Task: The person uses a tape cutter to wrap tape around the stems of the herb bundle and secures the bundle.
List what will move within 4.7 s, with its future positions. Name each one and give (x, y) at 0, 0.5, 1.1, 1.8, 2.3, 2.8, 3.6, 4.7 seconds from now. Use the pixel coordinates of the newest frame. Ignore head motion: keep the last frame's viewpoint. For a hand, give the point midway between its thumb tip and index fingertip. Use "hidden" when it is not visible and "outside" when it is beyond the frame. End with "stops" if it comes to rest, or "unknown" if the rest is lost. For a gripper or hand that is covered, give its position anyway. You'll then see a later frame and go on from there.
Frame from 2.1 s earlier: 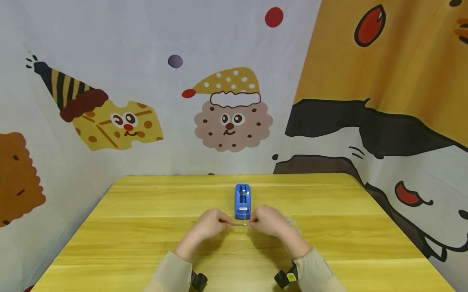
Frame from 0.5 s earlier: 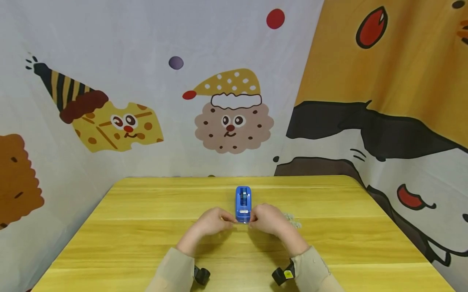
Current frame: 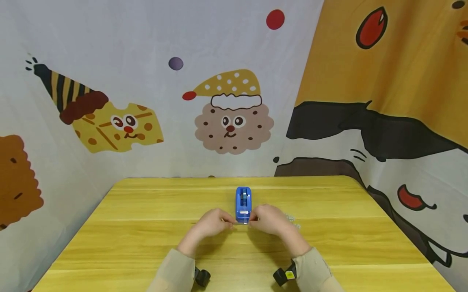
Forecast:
left hand: (236, 227) (236, 225) (235, 224) (235, 222) (234, 222) (234, 224) (238, 197) (240, 196)

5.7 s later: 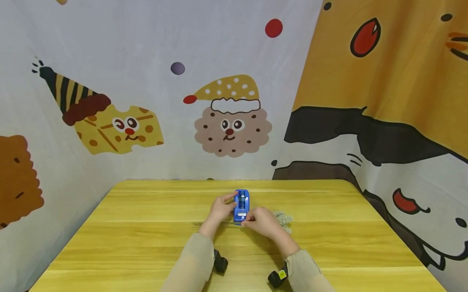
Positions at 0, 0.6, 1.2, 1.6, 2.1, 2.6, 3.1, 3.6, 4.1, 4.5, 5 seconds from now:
left hand: (238, 198) (239, 198) (235, 207) (234, 224) (229, 224) (230, 222) stops

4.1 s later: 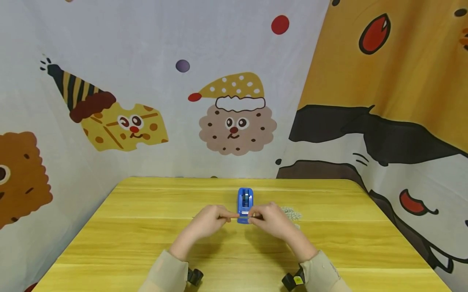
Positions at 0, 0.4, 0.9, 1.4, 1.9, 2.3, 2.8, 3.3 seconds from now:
dried herb bundle with thin stems: (249, 217) (248, 216) (248, 216) (249, 217) (251, 219) (254, 232) (254, 239) (255, 242)
left hand: (234, 219) (234, 219) (233, 218) (234, 219) (237, 221) (238, 234) (235, 246) (234, 246)
right hand: (249, 221) (250, 219) (250, 218) (251, 220) (254, 222) (256, 233) (257, 241) (257, 244)

